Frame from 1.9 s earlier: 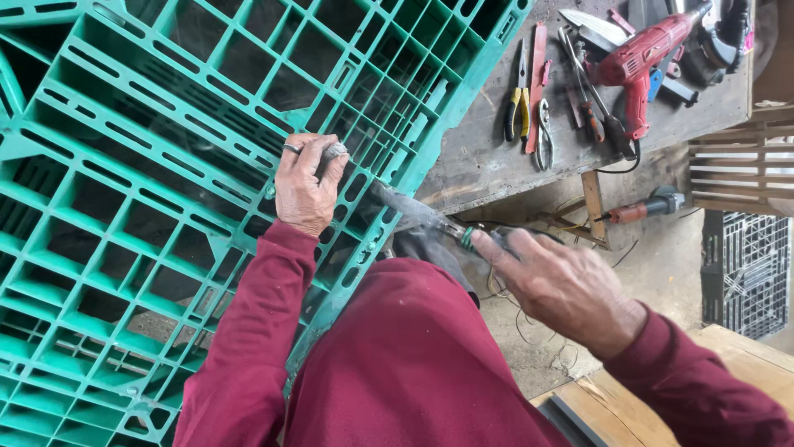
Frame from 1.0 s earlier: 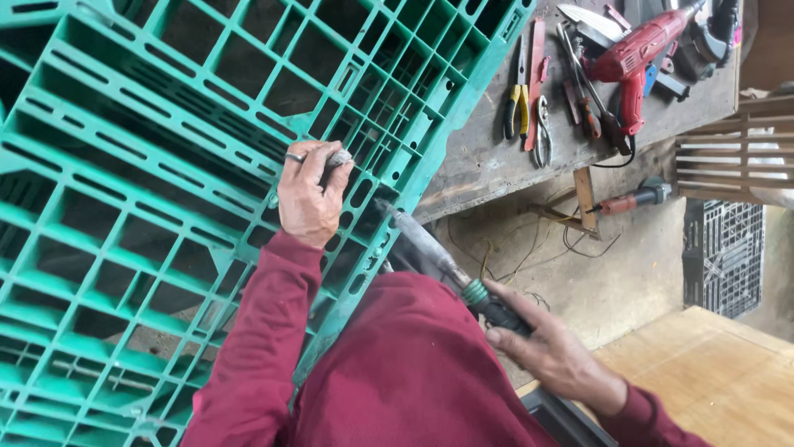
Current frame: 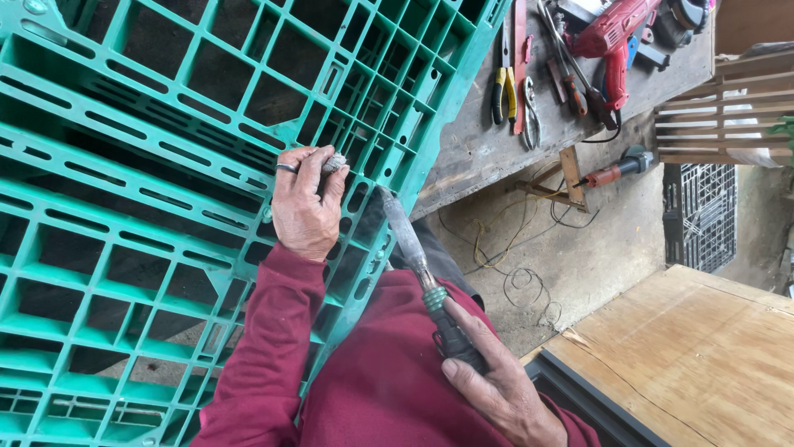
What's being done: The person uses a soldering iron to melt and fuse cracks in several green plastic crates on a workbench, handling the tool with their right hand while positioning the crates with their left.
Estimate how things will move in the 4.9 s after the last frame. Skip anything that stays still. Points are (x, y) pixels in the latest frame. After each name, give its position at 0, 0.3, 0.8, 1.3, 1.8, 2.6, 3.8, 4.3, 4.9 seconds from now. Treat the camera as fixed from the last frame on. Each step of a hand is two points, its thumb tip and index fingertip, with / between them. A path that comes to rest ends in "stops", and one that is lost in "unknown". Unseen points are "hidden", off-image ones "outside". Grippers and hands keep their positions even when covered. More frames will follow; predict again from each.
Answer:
soldering iron with green and black handle: (428, 281) (422, 279) (421, 279) (421, 282) (422, 286) (453, 270) (462, 293) (432, 280) (428, 280)
small crumpled grey wad: (334, 163) (334, 162) (333, 160) (335, 161) (332, 160) (363, 180) (291, 130) (312, 136) (311, 134)
left hand: (345, 169)/(331, 150) (345, 169)/(331, 149) (344, 169)/(331, 149) (347, 169)/(334, 148) (344, 167)/(331, 146) (363, 188)/(363, 175) (318, 143)/(309, 137) (328, 141)/(315, 128) (328, 140)/(315, 126)
right hand: (448, 365)/(448, 303) (438, 363)/(440, 301) (433, 368)/(435, 303) (432, 368)/(435, 303) (438, 375)/(439, 310) (460, 359)/(471, 286) (484, 360)/(474, 307) (461, 344)/(455, 286) (452, 338)/(447, 284)

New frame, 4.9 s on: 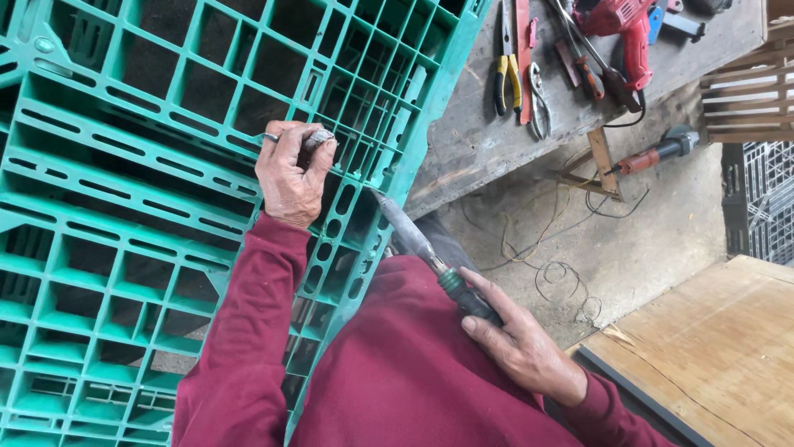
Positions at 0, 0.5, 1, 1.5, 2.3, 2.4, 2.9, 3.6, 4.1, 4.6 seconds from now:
soldering iron with green and black handle: (439, 267) (450, 268) (491, 238) (561, 188) (651, 55) (655, 43) (625, 55) (606, 127) (612, 115) (617, 116)
green plastic lattice crate: (195, 196) (195, 196) (208, 165) (244, 56) (341, 195) (339, 206) (333, 197) (381, 131) (390, 135) (373, 121)
small crumpled grey wad: (318, 138) (313, 136) (343, 171) (372, 206) hidden hidden hidden hidden hidden hidden
left hand: (334, 141)/(321, 130) (330, 141)/(316, 128) (376, 201)/(375, 185) (376, 208)/(379, 187) (511, 50)/(491, 35) (505, 47)/(490, 35) (521, 84)/(495, 74) (512, 119)/(490, 91) (512, 126)/(486, 100) (501, 164)/(498, 166)
right hand: (465, 322)/(458, 271) (484, 323)/(471, 276) (512, 308)/(495, 246) (572, 248)/(540, 214) (670, 101)/(637, 81) (681, 95)/(638, 73) (654, 105)/(624, 78) (645, 144)/(626, 113) (651, 128)/(631, 97) (653, 129)/(633, 99)

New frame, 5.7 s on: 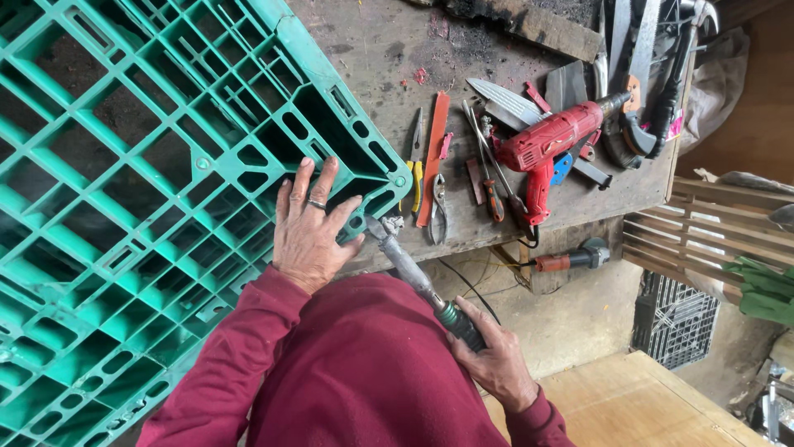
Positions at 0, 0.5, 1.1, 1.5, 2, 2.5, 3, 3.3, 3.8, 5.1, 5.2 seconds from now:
soldering iron with green and black handle: (435, 300) (438, 297) (453, 280) (446, 285) (403, 279) (383, 245) (372, 242) (374, 243) (378, 245) (411, 259) (433, 281)
green plastic lattice crate: (155, 205) (149, 203) (147, 200) (146, 185) (143, 93) (147, 45) (141, 33) (137, 37) (130, 44) (151, 80) (158, 86)
left hand: (359, 239)/(357, 203) (357, 239)/(355, 205) (354, 238)/(354, 204) (357, 233)/(354, 187) (348, 139)/(361, 134) (344, 126)/(365, 123) (346, 122)/(360, 120) (353, 120)/(350, 110) (352, 118)/(341, 112) (352, 105)/(345, 93) (351, 102)/(345, 88)
right hand: (453, 336)/(462, 295) (455, 331)/(463, 288) (471, 308)/(474, 263) (462, 318)/(463, 279) (412, 334)/(394, 316) (392, 286)/(354, 274) (365, 299)/(335, 271) (367, 296)/(341, 274) (375, 302)/(348, 279) (421, 317)/(395, 301) (444, 326)/(426, 305)

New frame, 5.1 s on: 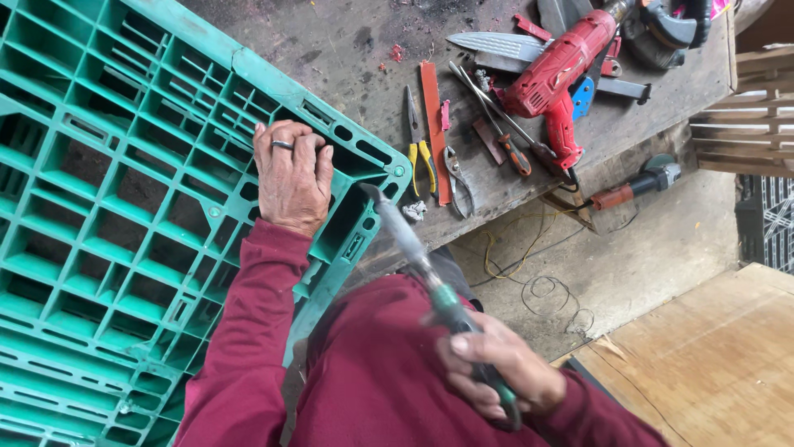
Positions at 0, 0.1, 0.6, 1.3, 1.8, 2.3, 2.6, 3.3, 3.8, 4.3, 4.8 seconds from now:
soldering iron with green and black handle: (435, 286) (466, 296) (488, 220) (481, 215) (478, 202) (500, 169) outside (582, 19) (478, 133) (432, 160) (396, 176)
green plastic lattice crate: (149, 217) (156, 219) (184, 220) (189, 224) (193, 229) (218, 239) (229, 261) (234, 270) (239, 279) stops
left hand: (330, 150)/(319, 142) (328, 148)/(317, 138) (332, 149)/(318, 138) (327, 151)/(318, 144) (328, 150)/(319, 143) (325, 148)/(317, 142) (326, 153)/(319, 147) (333, 165)/(326, 157) stops
right hand: (462, 344)/(434, 330) (488, 343)/(468, 320) (525, 241)/(497, 205) (525, 247)/(482, 195) (526, 228)/(477, 180) (554, 186)/(520, 135) (616, 114)/(605, 88) (652, 56)/(593, 8) (585, 86)/(502, 85) (521, 97)/(446, 120) (491, 116)/(401, 112)

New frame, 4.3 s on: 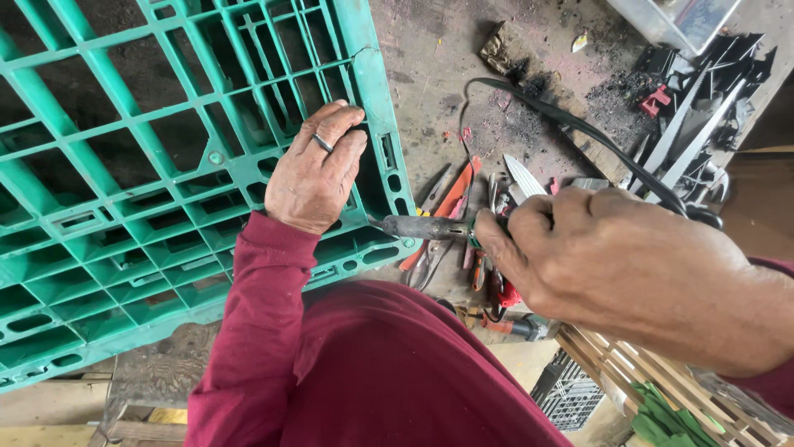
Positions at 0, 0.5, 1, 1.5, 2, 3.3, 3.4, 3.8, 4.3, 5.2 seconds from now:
soldering iron with green and black handle: (459, 228) (430, 220) (419, 213) (432, 227) (466, 310) (372, 311) (375, 309) (378, 317) (364, 304) (380, 297)
green plastic lattice crate: (174, 168) (169, 168) (169, 160) (162, 161) (174, 123) (203, 51) (210, 49) (200, 36) (193, 24) (197, 22)
left hand: (359, 151)/(361, 134) (357, 150)/(359, 134) (359, 148)/(361, 131) (358, 145)/(359, 130) (377, 128)/(377, 121) (394, 123)/(399, 115) (394, 123)/(399, 114) stops
right hand: (571, 249)/(500, 210) (554, 250)/(486, 177) (506, 231)/(464, 171) (534, 251)/(493, 197) (477, 364)/(481, 324) (385, 349)/(345, 327) (386, 348)/(347, 324) (373, 357)/(353, 325) (328, 369)/(386, 316) (342, 368)/(394, 315)

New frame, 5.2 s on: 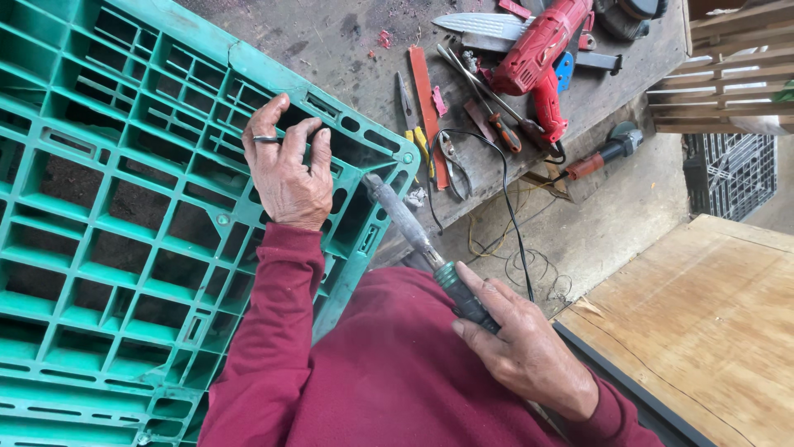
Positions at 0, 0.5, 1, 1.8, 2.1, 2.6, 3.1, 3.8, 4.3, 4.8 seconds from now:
soldering iron with green and black handle: (437, 262) (431, 258) (434, 261) (448, 268) (449, 259) (475, 284) (477, 275) (484, 259) (488, 254) (497, 262)
green plastic lattice crate: (155, 223) (140, 225) (146, 230) (157, 228) (158, 225) (163, 226) (172, 232) (175, 239) stops
left hand: (327, 134)/(317, 123) (326, 131)/(316, 122) (325, 132)/(315, 121) (315, 132)/(310, 124) (315, 131)/(310, 124) (322, 132)/(317, 125) (386, 229)/(311, 177) (395, 234)/(313, 194) stops
right hand: (457, 330)/(459, 264) (455, 324)/(449, 264) (458, 330)/(453, 268) (487, 294)/(452, 297) (463, 318)/(471, 260) (489, 338)/(477, 296) (503, 305)/(491, 269) (511, 286)/(496, 246) (514, 282)/(499, 240) (523, 288)/(508, 250)

